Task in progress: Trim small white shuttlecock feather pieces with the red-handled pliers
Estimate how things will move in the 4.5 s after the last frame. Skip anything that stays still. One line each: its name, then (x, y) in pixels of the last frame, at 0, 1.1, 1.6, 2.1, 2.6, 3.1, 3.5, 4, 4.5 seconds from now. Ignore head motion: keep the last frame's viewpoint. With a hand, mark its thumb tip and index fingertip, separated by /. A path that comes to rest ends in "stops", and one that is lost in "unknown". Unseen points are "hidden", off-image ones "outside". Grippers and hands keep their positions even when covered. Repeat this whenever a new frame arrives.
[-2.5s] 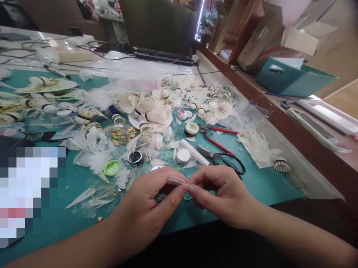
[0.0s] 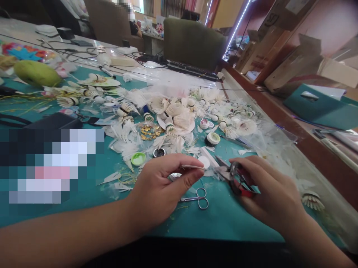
red-handled pliers: (238, 179) (262, 192) (259, 187) (251, 187) (252, 186) (242, 187) (242, 194) (228, 186) (227, 185)
small white feather piece: (193, 167) (204, 191) (205, 191) (202, 179) (206, 184) (205, 188) (199, 178) (189, 166) (190, 166)
left hand: (202, 172)/(205, 171) (217, 204)/(216, 203) (217, 200)/(214, 206) (213, 187)/(210, 192) (219, 193)/(210, 199) (216, 198)/(208, 206) (208, 186)/(205, 196) (195, 171)/(194, 180) (195, 171)/(195, 180)
right hand: (232, 177)/(228, 166) (214, 197)/(221, 184) (213, 194)/(220, 181) (220, 188)/(222, 170) (211, 192)/(216, 175) (208, 198)/(213, 183) (218, 194)/(215, 176) (230, 188)/(220, 174) (230, 188)/(220, 172)

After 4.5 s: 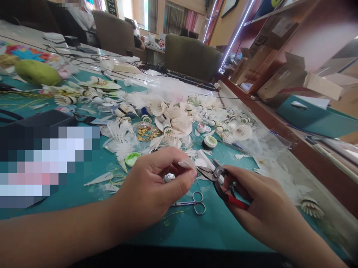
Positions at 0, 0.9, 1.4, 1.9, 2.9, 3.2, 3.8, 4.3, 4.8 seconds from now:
red-handled pliers: (224, 184) (224, 185) (224, 181) (226, 205) (228, 201) (227, 201) (222, 197) (226, 201) (225, 199)
small white feather piece: (186, 165) (186, 164) (186, 164) (189, 169) (191, 172) (191, 175) (189, 169) (189, 169) (189, 166)
left hand: (191, 169)/(192, 179) (190, 169)/(191, 178) (190, 169)/(190, 181) (194, 174)/(199, 182) (196, 175)/(202, 182) (195, 176)/(200, 185) (195, 172)/(198, 183) (196, 172)/(202, 178) (197, 170)/(200, 176)
right hand: (228, 190)/(218, 173) (228, 189)/(217, 172) (228, 179)/(223, 163) (237, 222)/(216, 237) (230, 206)/(225, 240) (226, 213)/(225, 237) (216, 211)/(229, 238) (231, 205)/(218, 242) (234, 204)/(220, 240)

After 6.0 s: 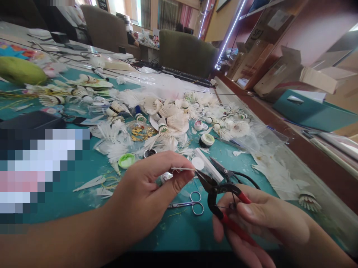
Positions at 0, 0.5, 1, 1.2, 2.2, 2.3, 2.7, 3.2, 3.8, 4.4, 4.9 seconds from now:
red-handled pliers: (223, 200) (221, 199) (221, 199) (221, 200) (208, 197) (209, 198) (214, 201) (220, 201) (217, 199) (219, 198) (216, 200)
small white feather piece: (183, 169) (183, 171) (187, 179) (188, 181) (179, 171) (180, 172) (182, 169) (185, 173) (180, 176) (184, 170) (181, 170)
left hand: (190, 172)/(194, 176) (188, 171)/(194, 178) (176, 173)/(194, 178) (173, 173)/(195, 178) (182, 171)/(191, 177) (183, 172)/(191, 177) (186, 171)/(193, 182) (188, 174)/(190, 189) (183, 174)/(192, 178) (182, 176)/(191, 183) (182, 174)/(190, 185)
right hand: (229, 200)/(218, 242) (228, 205)/(210, 230) (226, 208)/(212, 231) (225, 207)/(212, 232) (191, 209)/(206, 227) (192, 208)/(203, 224) (200, 214)/(209, 232) (217, 222)/(223, 234) (217, 215)/(218, 216) (204, 207)/(214, 222) (220, 227)/(209, 229)

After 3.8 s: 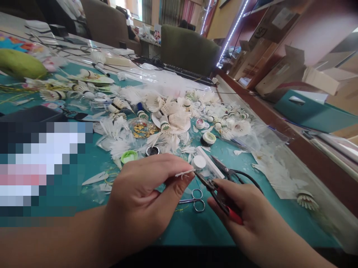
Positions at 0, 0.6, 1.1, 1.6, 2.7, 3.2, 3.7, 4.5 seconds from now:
red-handled pliers: (219, 197) (221, 195) (219, 197) (218, 195) (240, 170) (228, 169) (230, 179) (222, 188)
small white feather piece: (185, 173) (188, 168) (185, 167) (184, 167) (183, 157) (49, 104) (184, 155) (183, 167)
left hand: (187, 172)/(196, 175) (186, 173)/(195, 180) (186, 171)/(194, 182) (185, 171)/(195, 181) (185, 165)/(191, 177) (69, 102)/(71, 102) (196, 165)/(200, 173) (185, 167)/(194, 173)
right hand: (218, 212)/(219, 213) (207, 204)/(216, 218) (225, 223)/(211, 225) (206, 214)/(211, 220) (217, 172)/(220, 172) (214, 172)/(214, 167) (219, 179)/(219, 163) (222, 197)/(214, 180)

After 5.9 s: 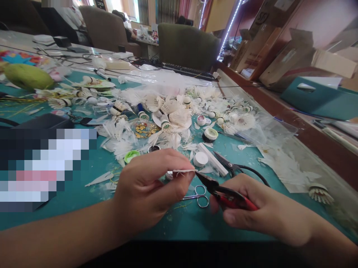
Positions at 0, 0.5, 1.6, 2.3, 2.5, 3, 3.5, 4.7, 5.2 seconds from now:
red-handled pliers: (222, 194) (224, 191) (222, 188) (219, 182) (220, 180) (223, 177) stops
small white feather piece: (184, 171) (184, 172) (183, 164) (183, 164) (185, 164) (187, 162) (182, 158) (187, 162) (189, 158)
left hand: (190, 171)/(200, 182) (187, 171)/(200, 174) (187, 170)/(194, 173) (188, 165)/(194, 167) (189, 167)/(197, 164) (194, 168)/(202, 162) (191, 160)/(198, 169) (191, 164)/(197, 171) (193, 165)/(196, 178)
right hand: (217, 226)/(218, 222) (213, 220)/(220, 220) (209, 202)/(220, 208) (214, 195)/(218, 198) (215, 185)/(221, 195) (220, 177)/(215, 175) (223, 187)/(215, 166) (229, 189)/(223, 187) (222, 182)/(214, 173)

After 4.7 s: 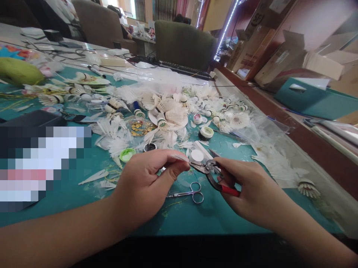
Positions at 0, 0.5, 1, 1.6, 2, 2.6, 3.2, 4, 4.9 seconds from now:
left hand: (186, 161)/(192, 168) (188, 162)/(191, 174) (187, 162)/(190, 174) (186, 161)/(191, 172) (187, 161)/(190, 173) (187, 160)/(190, 172) (188, 160)/(189, 175) (188, 162)/(189, 178) (186, 166)/(193, 173)
right hand: (223, 186)/(218, 184) (217, 179)/(208, 170) (212, 179)/(213, 176) (212, 182)/(210, 175) (208, 183)/(213, 182) (208, 185)/(216, 186) (210, 184)/(213, 184) (209, 185)/(206, 179) (209, 184)/(208, 177)

